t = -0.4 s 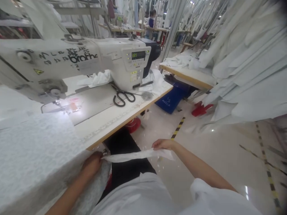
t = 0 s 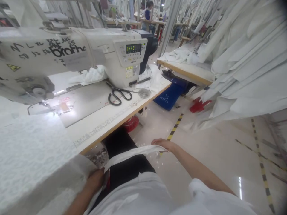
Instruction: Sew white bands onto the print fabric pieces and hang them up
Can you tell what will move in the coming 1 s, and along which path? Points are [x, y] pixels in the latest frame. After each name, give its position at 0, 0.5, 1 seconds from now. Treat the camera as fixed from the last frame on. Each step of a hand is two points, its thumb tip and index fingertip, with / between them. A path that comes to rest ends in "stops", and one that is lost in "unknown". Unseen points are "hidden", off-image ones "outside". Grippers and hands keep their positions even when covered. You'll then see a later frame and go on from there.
right hand: [152, 143]/[152, 145] [158, 138]/[156, 138] [145, 151]/[144, 151]

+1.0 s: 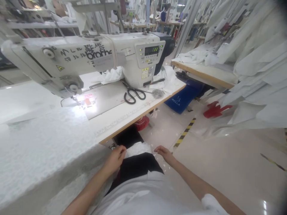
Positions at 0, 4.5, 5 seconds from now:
leopard-print fabric piece: [47, 146] [31, 148] [33, 152]
white fabric band: [138, 149] [83, 135] [85, 138]
left hand: [126, 150]/[127, 153] [76, 119]/[79, 111] [78, 123]/[80, 115]

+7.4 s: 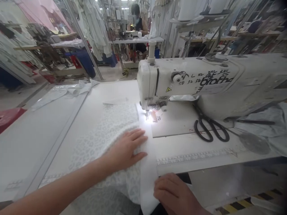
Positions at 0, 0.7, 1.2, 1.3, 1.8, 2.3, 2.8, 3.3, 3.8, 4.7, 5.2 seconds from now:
leopard-print fabric piece: [110, 146] [112, 146] [112, 143] [112, 143] [110, 147] [113, 155] [115, 152] [113, 157] [107, 144] [112, 120] [112, 107]
white fabric band: [148, 158] [146, 143] [146, 138] [147, 138] [150, 157] [153, 157] [152, 158] [154, 158] [150, 152] [144, 118] [138, 102]
left hand: [145, 153]/[149, 138] [142, 117]/[141, 112] [120, 131]/[119, 117] [119, 141]/[120, 122] [146, 203]/[159, 198] outside outside outside [144, 165]/[148, 150] [142, 146]/[148, 137] [142, 130]/[148, 123]
right hand: [158, 193]/[154, 200] [153, 133]/[149, 138] [161, 195]/[149, 196] [164, 201]/[155, 204] [156, 206]/[150, 194] outside outside outside [169, 212]/outside [154, 139]/[151, 145] [152, 126]/[147, 125]

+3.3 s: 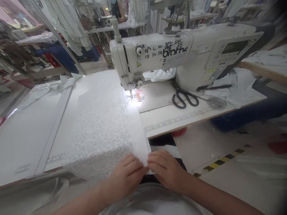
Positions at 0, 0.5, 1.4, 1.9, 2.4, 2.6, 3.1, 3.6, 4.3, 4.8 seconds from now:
leopard-print fabric piece: [101, 128] [95, 122] [96, 103] [95, 93] [95, 91] [95, 92] [97, 89] [99, 126] [98, 127] [95, 123]
white fabric band: [136, 125] [133, 123] [126, 99] [119, 86] [118, 83] [118, 84] [118, 84] [94, 103] [91, 106] [89, 105]
left hand: [143, 173]/[150, 173] [130, 134]/[133, 123] [127, 120]/[131, 113] [126, 109]/[131, 103] [126, 106]/[130, 100] [126, 105]/[130, 100] [103, 88]/[103, 85] [98, 137]/[91, 144] [129, 109]/[132, 103] [128, 110]/[132, 105]
right hand: [154, 168]/[148, 169] [149, 156]/[144, 163] [136, 113]/[134, 118] [134, 104]/[131, 105] [134, 104]/[130, 102] [134, 104]/[130, 102] [139, 98]/[137, 99] [133, 110]/[128, 104] [135, 108]/[131, 104] [137, 107]/[132, 104]

